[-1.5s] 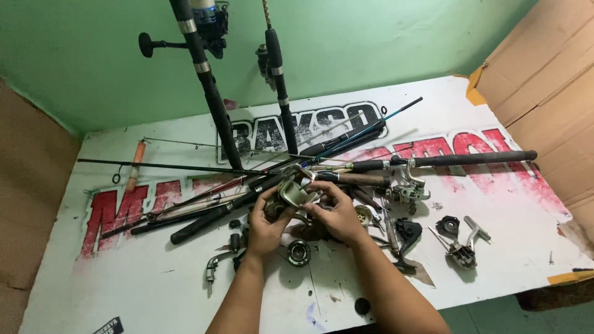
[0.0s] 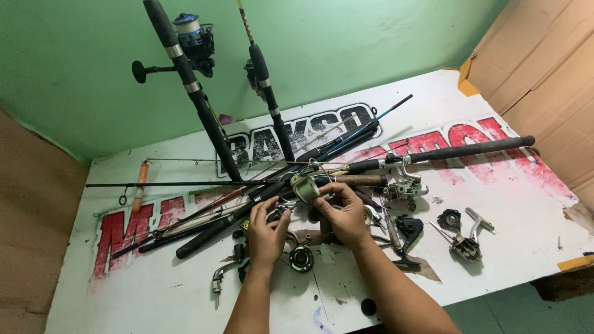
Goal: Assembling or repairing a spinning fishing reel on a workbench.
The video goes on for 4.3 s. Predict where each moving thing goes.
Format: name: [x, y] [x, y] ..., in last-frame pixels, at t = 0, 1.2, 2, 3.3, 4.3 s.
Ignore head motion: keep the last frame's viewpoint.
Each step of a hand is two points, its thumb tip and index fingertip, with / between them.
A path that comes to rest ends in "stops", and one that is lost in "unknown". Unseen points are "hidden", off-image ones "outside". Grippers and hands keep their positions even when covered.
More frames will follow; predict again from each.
silver reel rotor with bail wire: [305, 188] [286, 206] [291, 204] [289, 207] [287, 208]
left hand: [289, 211]/[278, 198] [292, 216]/[289, 197] [292, 218]/[285, 199] [295, 221]/[290, 203] [288, 220]/[286, 207]
right hand: [309, 203]/[315, 192] [301, 218]/[291, 209] [298, 220]/[294, 215] [299, 214]/[295, 210] [299, 221]/[293, 219]

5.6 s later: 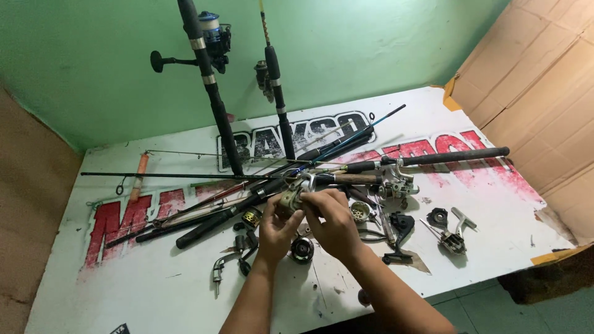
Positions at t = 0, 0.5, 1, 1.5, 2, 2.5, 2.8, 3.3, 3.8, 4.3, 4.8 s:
right hand: [305, 204]/[300, 195] [308, 205]/[303, 196] [307, 208]/[301, 204] [310, 208]/[305, 205] [303, 214]/[299, 213] [304, 215]/[299, 213] [307, 210]/[304, 208] [313, 208]/[306, 207] [315, 218]/[305, 213] [315, 211]/[309, 209] [312, 210]/[309, 208]

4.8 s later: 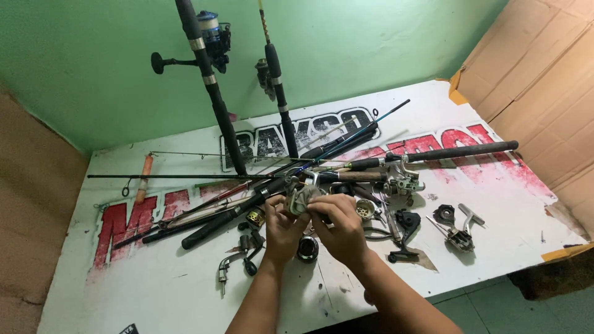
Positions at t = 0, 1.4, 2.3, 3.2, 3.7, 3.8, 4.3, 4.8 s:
small grey piece of sandpaper: [310, 196] [322, 213] [326, 207] [319, 213] [309, 191] stops
right hand: [311, 209]/[308, 207] [308, 210]/[308, 202] [313, 201]/[312, 193] [304, 208]/[304, 204] [303, 210]/[303, 207] [308, 209]/[302, 206] [312, 208]/[307, 201] [315, 205]/[312, 198]

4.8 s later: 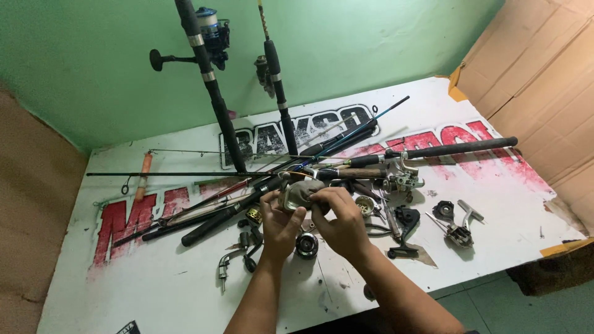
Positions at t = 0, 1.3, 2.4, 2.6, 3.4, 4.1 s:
right hand: [314, 203]/[311, 196] [310, 204]/[299, 203] [304, 206]/[299, 202] [304, 206]/[299, 202] [305, 208]/[300, 203] [309, 206]/[303, 199]

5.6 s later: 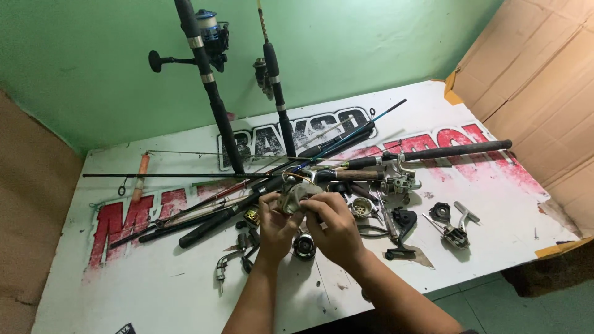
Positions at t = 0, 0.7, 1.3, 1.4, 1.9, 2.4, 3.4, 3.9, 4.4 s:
silver reel rotor with bail wire: [290, 200] [292, 197] [293, 202] [292, 201] [292, 207] [290, 214] [287, 220] stops
small grey piece of sandpaper: [305, 192] [310, 194] [309, 195] [311, 191] [327, 193] [315, 207] [299, 198] stops
left hand: [304, 213]/[283, 196] [303, 210]/[286, 193] [303, 214]/[288, 196] [306, 214]/[290, 195] [284, 208]/[292, 182] [278, 200]/[292, 191] [271, 192]/[291, 197] [264, 200]/[288, 199] [258, 200]/[286, 200]
right hand: [308, 208]/[301, 202] [312, 209]/[303, 205] [317, 205]/[310, 202] [312, 206]/[306, 202] [325, 200]/[323, 184] [306, 214]/[301, 203] [302, 219]/[301, 205] stops

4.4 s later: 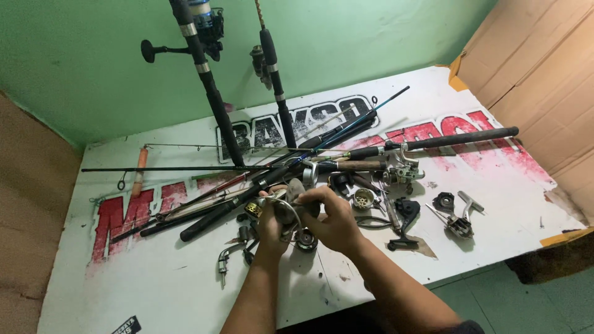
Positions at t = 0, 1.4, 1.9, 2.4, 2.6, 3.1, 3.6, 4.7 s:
silver reel rotor with bail wire: [285, 212] [280, 206] [280, 202] [277, 191] [276, 192] [282, 183] stops
small grey piece of sandpaper: [296, 189] [296, 194] [296, 189] [302, 167] [302, 169] [301, 190] [304, 191] [303, 181]
left hand: [256, 193]/[285, 192] [252, 195]/[284, 198] [256, 194]/[286, 199] [255, 193]/[277, 179] [262, 193]/[270, 190] [287, 192]/[278, 182] [294, 197]/[271, 177] [296, 200]/[273, 182]
right hand: [298, 208]/[295, 197] [295, 218]/[292, 211] [293, 210]/[291, 205] [309, 173]/[305, 164] [304, 191]/[300, 176] [293, 194]/[292, 182] [295, 189]/[294, 182] [301, 194]/[295, 192]

